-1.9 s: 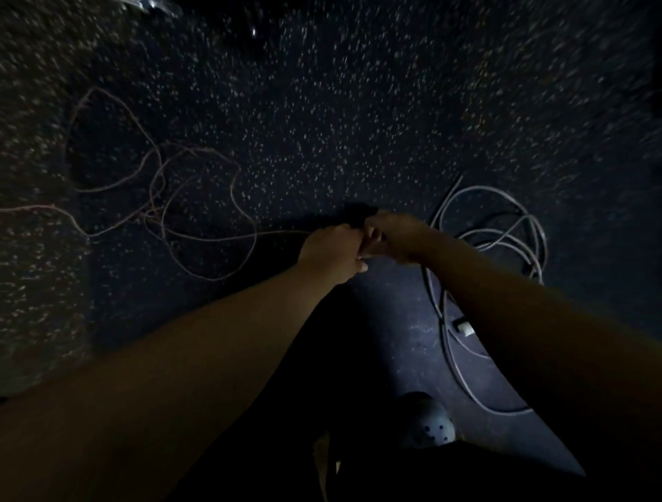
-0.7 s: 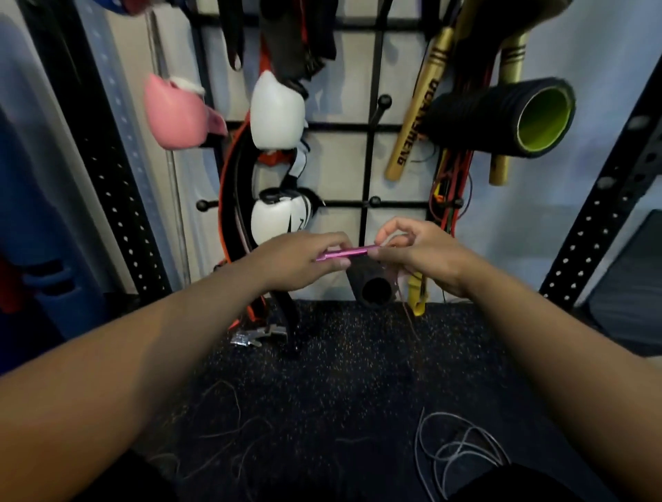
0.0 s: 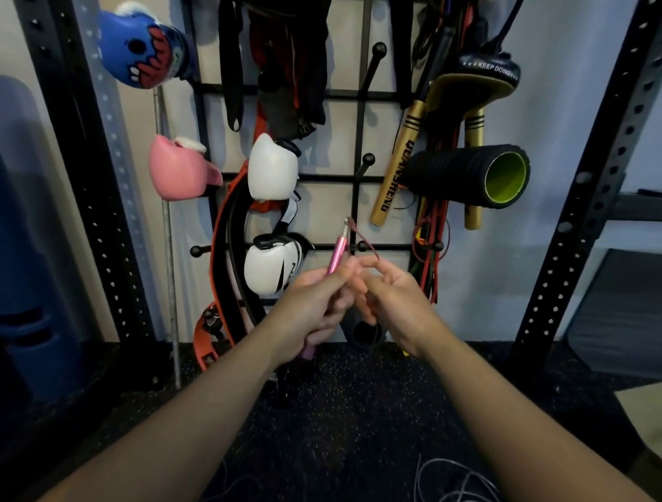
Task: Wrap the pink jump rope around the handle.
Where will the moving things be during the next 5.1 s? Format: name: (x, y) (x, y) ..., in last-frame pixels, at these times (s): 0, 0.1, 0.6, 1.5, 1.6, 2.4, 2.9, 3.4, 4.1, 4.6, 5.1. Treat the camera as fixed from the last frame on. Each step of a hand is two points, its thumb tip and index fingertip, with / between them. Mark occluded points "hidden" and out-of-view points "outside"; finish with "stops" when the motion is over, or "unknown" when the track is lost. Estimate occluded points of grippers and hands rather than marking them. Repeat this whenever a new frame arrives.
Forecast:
pink jump rope: (335, 261) (326, 253) (344, 259) (330, 271) (327, 277) (311, 285) (319, 296) (315, 295) (285, 292) (308, 293) (305, 294)
left hand: (355, 260)/(361, 290) (351, 247)/(366, 268) (367, 251)/(380, 271) (352, 270)/(364, 284) (349, 277)/(364, 289) (327, 280)/(341, 286) (340, 295)/(350, 310) (339, 292)/(346, 312) (298, 254)/(316, 249) (333, 289)/(336, 312) (331, 291)/(341, 307)
right hand: (353, 269)/(343, 271) (350, 273)/(340, 271) (356, 307)/(343, 310) (361, 259)/(356, 272) (365, 263)/(354, 271) (333, 317)/(324, 327) (351, 283)/(357, 287) (352, 271)/(349, 280) (312, 326)/(296, 333) (334, 282)/(339, 294) (360, 266)/(353, 271)

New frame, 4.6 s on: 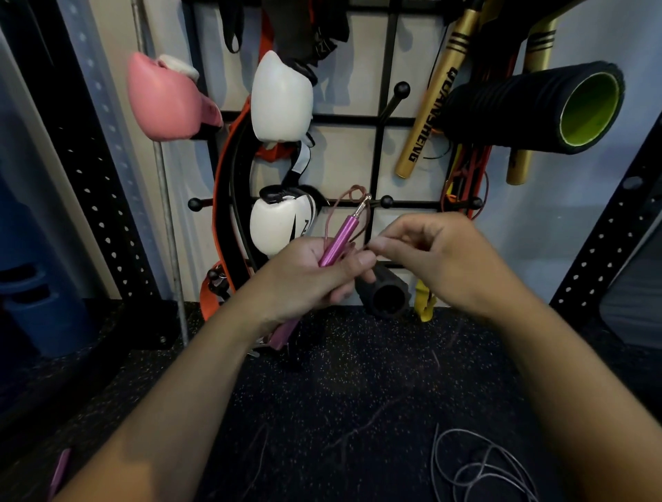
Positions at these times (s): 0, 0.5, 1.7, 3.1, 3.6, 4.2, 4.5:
pink jump rope: (332, 255) (327, 255) (350, 270) (335, 245) (316, 254) stops
left hand: (368, 249)/(369, 280) (364, 252)/(376, 274) (379, 275)/(372, 295) (357, 231)/(365, 261) (335, 252)/(340, 265) (354, 254)/(357, 282) (357, 250)/(361, 286)
right hand: (371, 239)/(374, 256) (402, 219)/(392, 225) (380, 258)/(397, 264) (388, 233)/(393, 267) (348, 289)/(335, 294) (379, 239)/(369, 245) (378, 232)/(389, 264)

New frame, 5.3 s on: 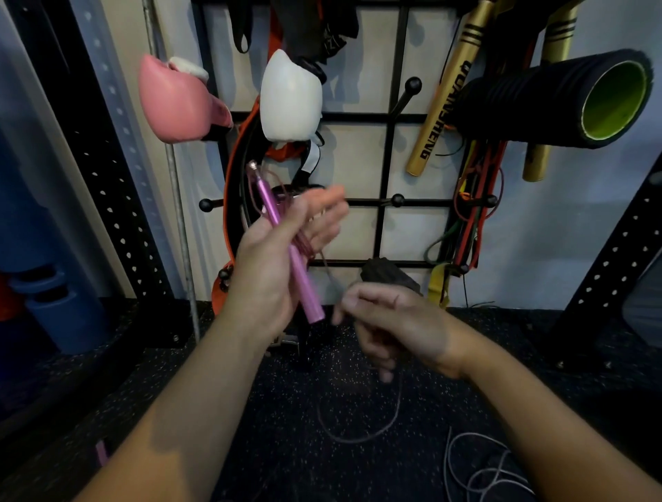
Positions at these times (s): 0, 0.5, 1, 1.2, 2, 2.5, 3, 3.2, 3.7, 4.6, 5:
pink jump rope: (295, 254) (332, 271) (324, 268) (314, 263) (309, 255) (323, 262) (302, 258) (305, 239) (319, 269) (313, 261) (315, 257)
left hand: (315, 206)/(336, 205) (371, 274)/(364, 301) (363, 274)/(370, 297) (354, 263)/(361, 287) (344, 249)/(352, 276) (363, 268)/(350, 296) (307, 207)/(330, 200) (325, 230)/(340, 228) (362, 272)/(360, 302) (349, 256)/(358, 286) (363, 255)/(369, 280)
right hand: (345, 311)/(341, 327) (373, 278)/(373, 276) (383, 267)/(381, 265) (376, 271)/(380, 283) (389, 253)/(377, 246) (393, 232)/(383, 217) (318, 316)/(332, 340) (342, 306)/(351, 324) (408, 227)/(409, 238) (394, 233)/(388, 246) (393, 233)/(387, 244)

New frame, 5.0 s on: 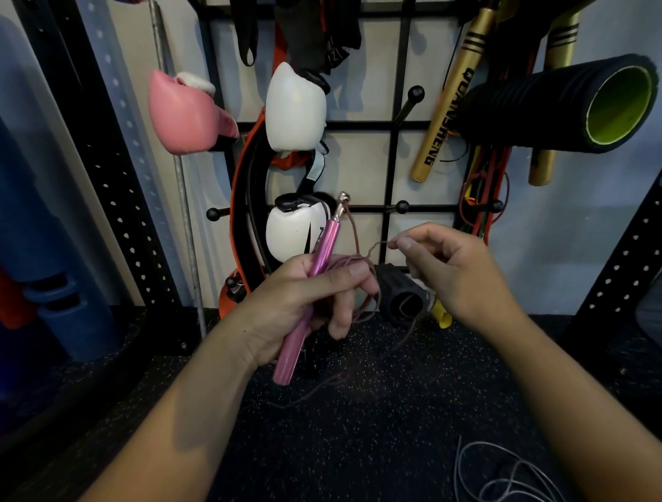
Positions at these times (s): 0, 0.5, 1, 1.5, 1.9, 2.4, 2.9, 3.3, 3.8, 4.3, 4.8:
pink jump rope: (321, 267) (285, 232) (326, 278) (311, 264) (308, 259) (285, 226) (337, 270) (319, 264) (313, 267) (308, 251) (330, 262)
left hand: (368, 266)/(374, 291) (307, 223)/(321, 225) (362, 284)/(362, 309) (347, 254)/(357, 278) (337, 232)/(349, 249) (311, 216)/(326, 213) (372, 268)/(383, 298) (360, 243)/(376, 262) (340, 226)/(358, 253) (335, 246)/(340, 265) (374, 256)/(379, 292)
right hand: (398, 242)/(392, 253) (331, 337)/(311, 341) (379, 274)/(374, 273) (379, 259)/(379, 259) (391, 246)/(393, 284) (340, 324)/(325, 346) (394, 235)/(395, 255) (403, 243)/(393, 258) (418, 234)/(404, 250) (373, 296)/(355, 298) (414, 217)/(412, 230)

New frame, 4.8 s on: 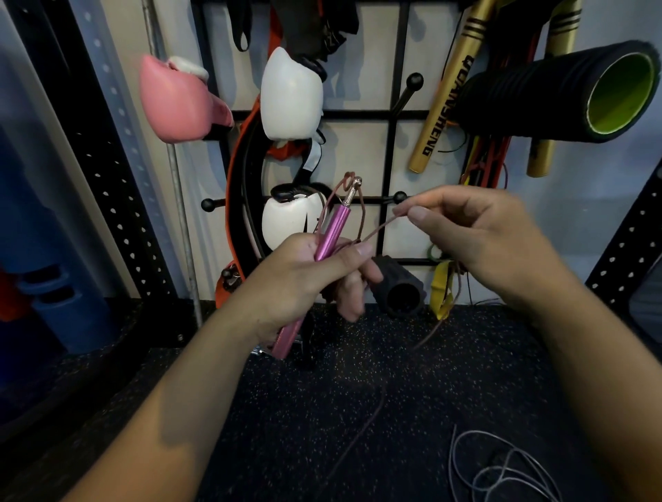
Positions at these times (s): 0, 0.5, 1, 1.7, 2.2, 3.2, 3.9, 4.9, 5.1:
pink jump rope: (326, 250) (315, 249) (312, 238) (319, 251) (317, 247) (314, 249) (309, 256) (319, 255) (312, 252)
left hand: (370, 245)/(376, 281) (359, 239)/(369, 274) (316, 176)/(339, 195) (364, 252)/(357, 280) (366, 244)/(366, 276) (361, 252)/(348, 285) (350, 230)/(341, 267) (364, 253)/(361, 285) (357, 239)/(356, 274)
right hand: (412, 205)/(410, 219) (429, 197)/(424, 216) (407, 221)/(407, 246) (376, 230)/(380, 246) (393, 207)/(400, 216) (367, 252)/(374, 253) (395, 215)/(386, 222) (374, 250)/(368, 260) (374, 238)/(401, 256)

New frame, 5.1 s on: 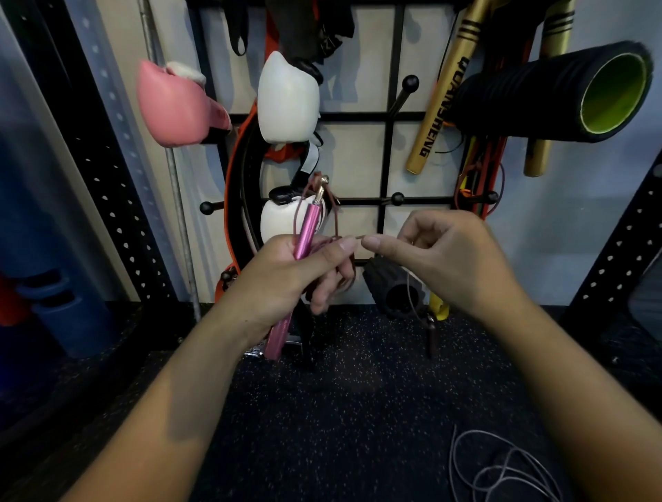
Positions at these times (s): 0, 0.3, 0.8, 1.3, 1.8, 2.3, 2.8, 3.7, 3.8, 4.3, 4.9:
pink jump rope: (308, 255) (310, 256) (305, 242) (325, 262) (322, 269) (327, 283) (328, 283) (330, 287) (334, 285) (360, 271) (383, 267)
left hand: (352, 241)/(352, 276) (350, 242)/(353, 273) (299, 180)/(320, 197) (354, 262)/(343, 293) (364, 265)/(360, 299) (343, 237)/(351, 266) (333, 228)/(340, 251) (351, 246)/(350, 275) (363, 251)/(359, 275) (371, 239)/(377, 255) (385, 242)/(388, 243)
right hand: (368, 240)/(396, 257) (387, 230)/(375, 243) (371, 249)/(384, 298) (360, 274)/(354, 276) (368, 266)/(367, 271) (369, 264)/(367, 268) (359, 269)/(331, 280) (360, 268)/(338, 295) (364, 265)/(339, 282) (386, 246)/(364, 268) (404, 239)/(391, 266)

